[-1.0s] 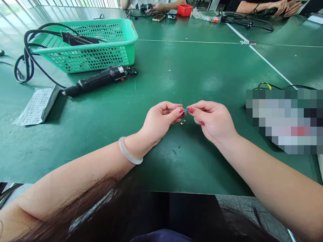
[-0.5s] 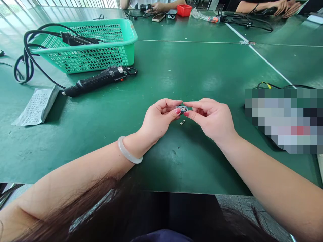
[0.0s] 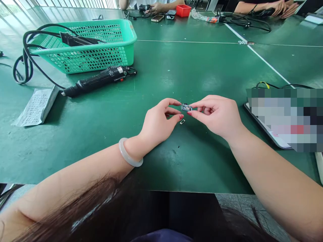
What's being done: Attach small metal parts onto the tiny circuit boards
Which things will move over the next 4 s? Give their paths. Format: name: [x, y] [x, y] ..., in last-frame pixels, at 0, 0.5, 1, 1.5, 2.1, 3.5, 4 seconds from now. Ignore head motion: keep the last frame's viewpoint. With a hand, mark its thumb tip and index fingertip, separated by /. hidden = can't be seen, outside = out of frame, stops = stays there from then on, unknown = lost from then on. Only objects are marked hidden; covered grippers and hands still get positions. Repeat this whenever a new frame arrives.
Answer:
tiny circuit board: [186, 108] [188, 106] [186, 108] [184, 113] [184, 114] [180, 113] [180, 111]
small rectangular metal clip: [182, 122] [184, 121] [183, 119] [183, 113] [182, 114] [179, 113] [179, 110]
left hand: [181, 116]/[181, 106] [184, 123]/[181, 122] [179, 117]/[178, 121] [176, 110]/[181, 114] [180, 112]/[181, 114] [177, 115]/[176, 110] [176, 112]/[177, 109]
right hand: [189, 111]/[186, 109] [188, 109]/[189, 109] [186, 111]/[187, 111] [183, 116]/[182, 115] [183, 116]/[181, 115] [183, 115]/[182, 115] [183, 112]/[181, 111]

